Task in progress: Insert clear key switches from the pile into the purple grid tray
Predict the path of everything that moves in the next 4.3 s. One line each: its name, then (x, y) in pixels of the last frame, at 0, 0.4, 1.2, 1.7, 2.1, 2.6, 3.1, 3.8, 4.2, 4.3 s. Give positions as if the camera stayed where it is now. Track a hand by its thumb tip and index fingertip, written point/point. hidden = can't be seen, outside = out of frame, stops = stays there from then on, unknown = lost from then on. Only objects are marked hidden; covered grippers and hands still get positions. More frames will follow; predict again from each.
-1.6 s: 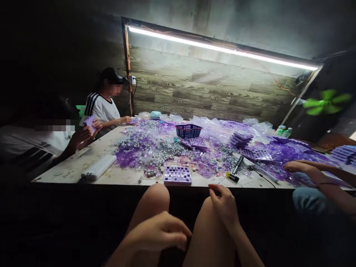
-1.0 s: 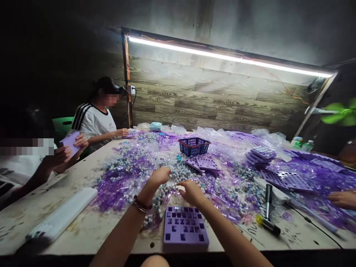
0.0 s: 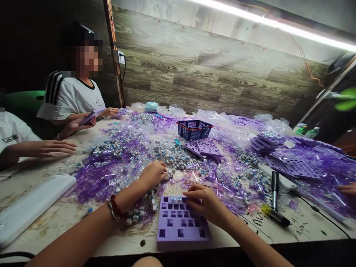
clear key switch: hidden (166, 171) (179, 176) (181, 178) (181, 180) (182, 182) (184, 184) (186, 197) stops
left hand: (166, 174)/(167, 175) (168, 172)/(168, 171) (181, 175)/(181, 173) (183, 178)/(183, 176) (183, 180)/(183, 178) (186, 183)/(184, 181) (187, 184)/(188, 186) (183, 200)/(185, 198) (186, 201)/(186, 200) (185, 201)/(185, 201)
right hand: (189, 202)/(181, 195) (193, 198)/(187, 197) (187, 198)/(184, 198) (188, 197)/(185, 197) (187, 198)/(185, 201) (188, 199)/(185, 202) (188, 192)/(186, 184) (192, 202)/(189, 198) (189, 201)/(187, 203) (190, 200)/(186, 203)

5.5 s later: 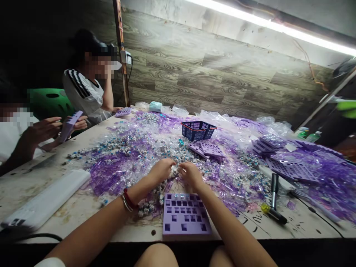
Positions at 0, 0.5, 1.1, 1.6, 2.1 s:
clear key switch: hidden (180, 169) (182, 173) (190, 190) (189, 188)
left hand: (171, 167)/(178, 167) (172, 172)/(177, 174) (179, 172)/(182, 171) (189, 192)/(194, 186) (190, 189)/(194, 186)
right hand: (182, 170)/(178, 169) (182, 172)/(179, 169) (187, 176)/(185, 172) (197, 199)/(189, 195) (195, 196)/(187, 194)

